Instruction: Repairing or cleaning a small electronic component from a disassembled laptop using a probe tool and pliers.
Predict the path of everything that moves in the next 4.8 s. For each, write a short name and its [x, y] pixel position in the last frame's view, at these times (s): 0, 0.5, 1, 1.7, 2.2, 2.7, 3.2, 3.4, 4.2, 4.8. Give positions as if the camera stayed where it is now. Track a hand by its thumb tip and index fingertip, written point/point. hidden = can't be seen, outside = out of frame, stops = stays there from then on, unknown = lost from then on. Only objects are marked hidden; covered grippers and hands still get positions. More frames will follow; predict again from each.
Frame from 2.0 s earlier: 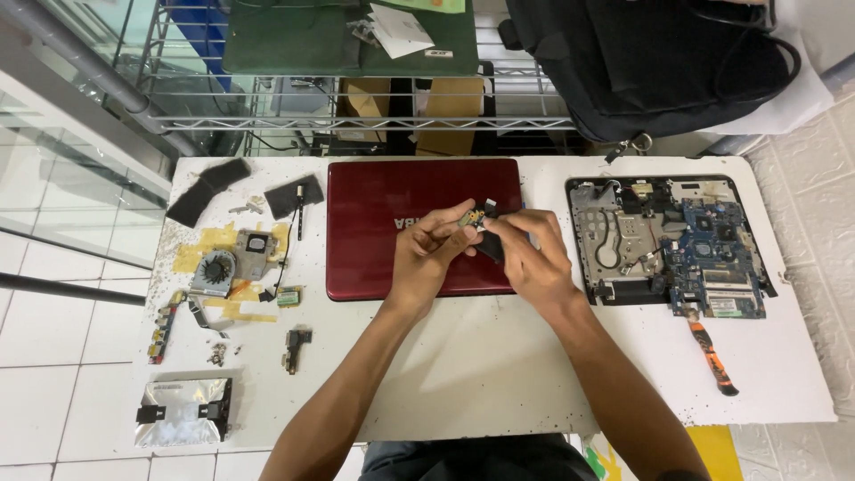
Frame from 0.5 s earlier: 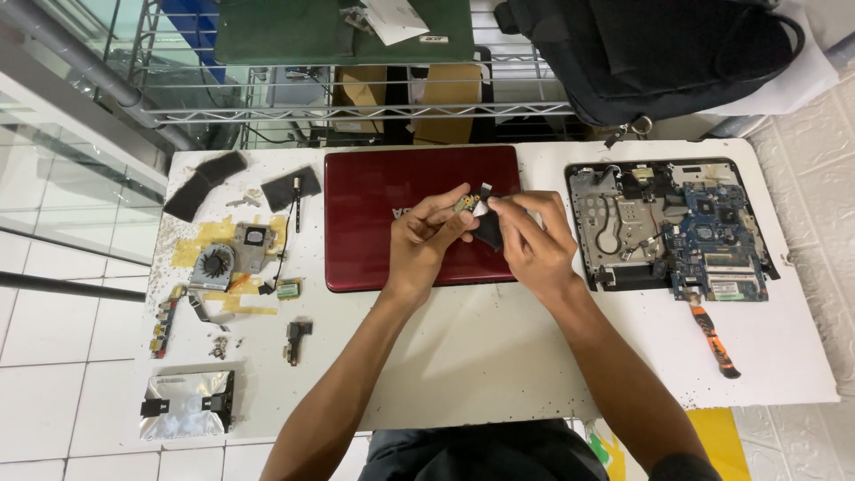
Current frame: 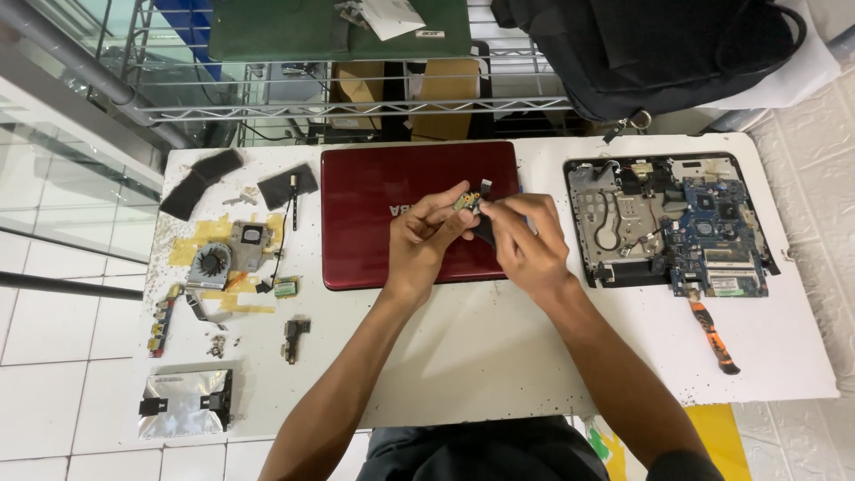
small circuit board with ribbon cable: [468, 202] [466, 201] [463, 202] [470, 219] [467, 217] [449, 190] [462, 198] [461, 198] [468, 203] [470, 202]
small black sandpaper piece: [485, 208] [480, 209] [505, 192] [485, 215] [523, 218] [504, 200] [515, 203] [523, 198] [516, 214] [519, 212]
left hand: [469, 215]/[465, 182] [465, 213]/[464, 184] [477, 219]/[464, 185] [464, 212]/[472, 222] [465, 218]/[460, 223] [458, 206]/[441, 170] [468, 215]/[456, 187] [461, 210]/[459, 184] [473, 213]/[466, 192] [474, 214]/[468, 191]
right hand: [498, 204]/[482, 202] [496, 210]/[475, 208] [527, 186]/[524, 184] [498, 239]/[488, 242] [514, 211]/[513, 202] [496, 199]/[491, 188] [520, 192]/[512, 186] [527, 184]/[517, 178] [494, 209]/[489, 209] [494, 211]/[490, 215]

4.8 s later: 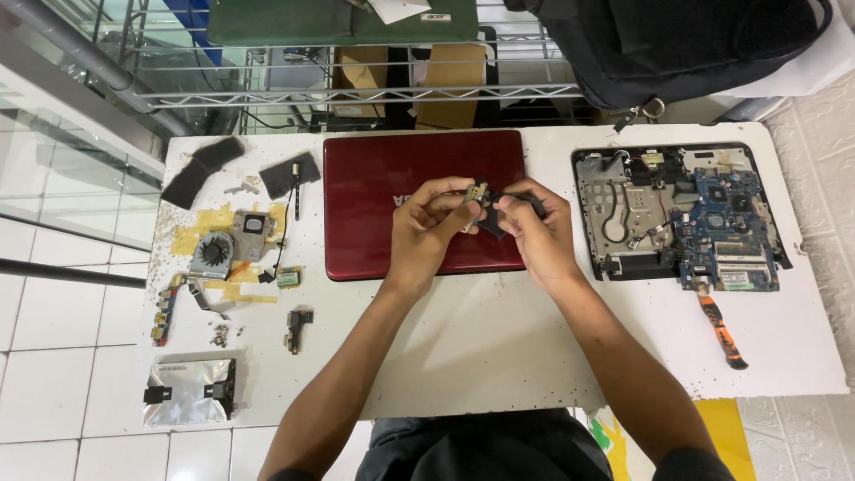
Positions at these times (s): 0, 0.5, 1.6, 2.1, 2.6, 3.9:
small circuit board with ribbon cable: [476, 192] [477, 192] [472, 193] [437, 186] [442, 193] [472, 202]
small black sandpaper piece: [525, 203] [525, 205] [511, 219] [537, 177] hidden hidden
blue pen-shaped probe tool: [532, 186] [532, 186] [532, 186] [532, 186] [532, 186] [572, 219]
left hand: [479, 205]/[473, 181] [475, 206]/[472, 181] [487, 206]/[481, 168] [453, 191]/[449, 156] [458, 199]/[453, 168] [486, 218]/[477, 186]
right hand: [500, 201]/[496, 206] [498, 202]/[497, 206] [479, 212]/[480, 234] [540, 180]/[519, 172] [537, 210]/[540, 208] [517, 210]/[523, 203]

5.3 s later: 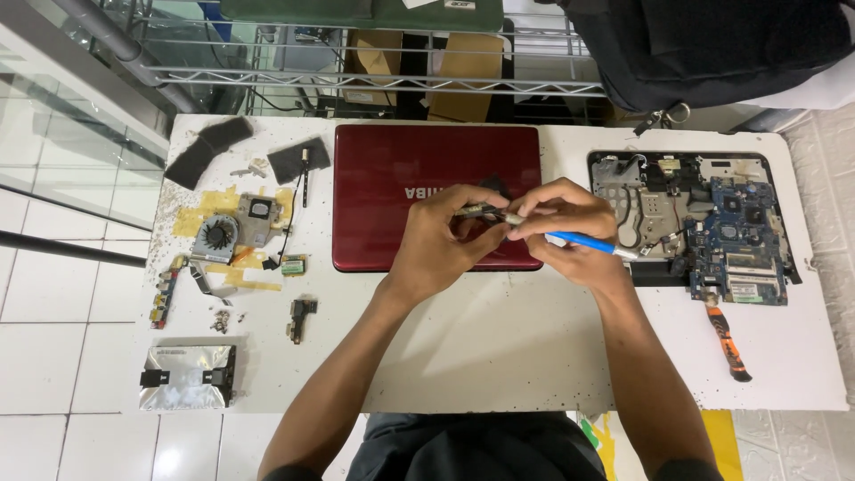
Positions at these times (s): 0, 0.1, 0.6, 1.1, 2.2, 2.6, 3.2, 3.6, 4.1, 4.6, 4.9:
right hand: [524, 227]/[516, 234] [525, 227]/[517, 234] [526, 230]/[521, 240] [523, 230]/[517, 241] [525, 231]/[525, 244] stops

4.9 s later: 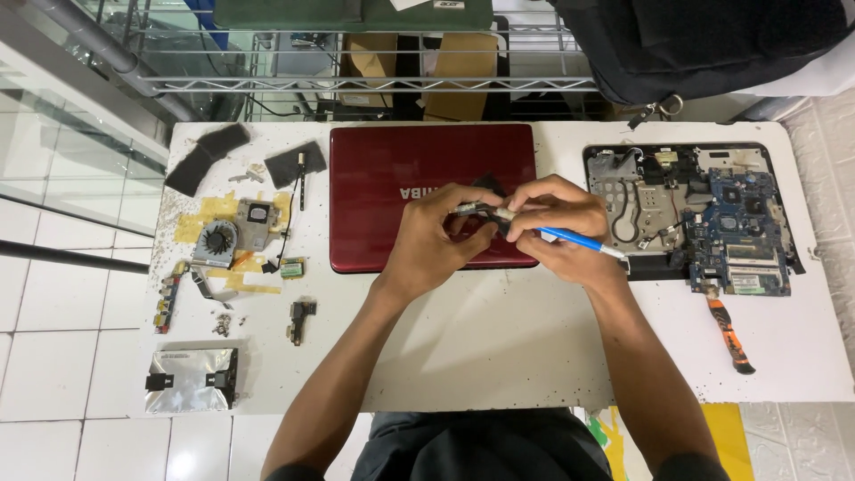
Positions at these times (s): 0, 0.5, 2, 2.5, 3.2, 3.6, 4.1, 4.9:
blue pen-shaped probe tool: [565, 235] [561, 234] [538, 249] [549, 245] [572, 240] stops
left hand: [495, 231]/[498, 199] [496, 231]/[499, 199] [488, 208]/[488, 182] [489, 211]/[487, 180] [495, 225]/[494, 189] stops
right hand: [516, 223]/[513, 239] [512, 225]/[510, 238] [503, 217]/[491, 230] [507, 220]/[497, 232] [519, 226]/[514, 237] stops

